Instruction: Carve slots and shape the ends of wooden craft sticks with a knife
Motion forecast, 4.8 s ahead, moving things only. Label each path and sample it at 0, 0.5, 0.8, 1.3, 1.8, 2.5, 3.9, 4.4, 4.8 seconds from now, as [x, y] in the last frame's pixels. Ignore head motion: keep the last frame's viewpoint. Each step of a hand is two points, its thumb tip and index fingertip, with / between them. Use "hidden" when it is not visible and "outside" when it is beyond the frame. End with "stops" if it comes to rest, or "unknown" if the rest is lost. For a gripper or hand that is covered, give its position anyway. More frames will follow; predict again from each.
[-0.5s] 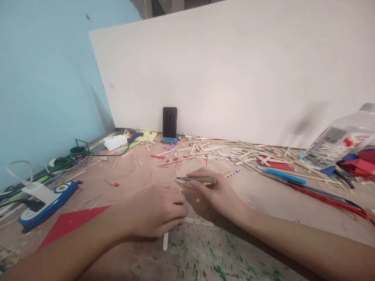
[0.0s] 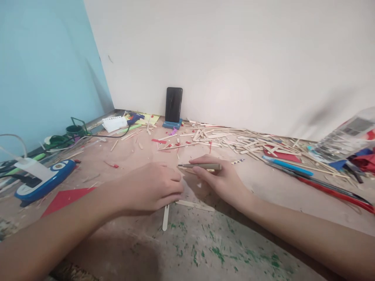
wooden-handled carving knife: [202, 166] [201, 166] [201, 167] [201, 167] [200, 167] [200, 167] [214, 176] [206, 172] [201, 169]
plain wooden craft stick: [195, 205] [195, 205] [195, 205] [195, 205] [195, 205] [200, 206] [185, 187] [181, 190] [178, 188]
left hand: [181, 195]/[171, 200] [180, 197]/[175, 200] [181, 197]/[174, 200] [182, 198]/[177, 201] [182, 198]/[176, 201] [188, 205]/[184, 207] [175, 186]/[173, 195] [172, 188]/[173, 197] [171, 183]/[171, 197]
right hand: [189, 166]/[189, 163] [188, 166]/[187, 164] [188, 167]/[187, 164] [188, 167]/[187, 165] [187, 167]/[187, 165] [188, 167]/[187, 164] [206, 175]/[197, 178] unknown

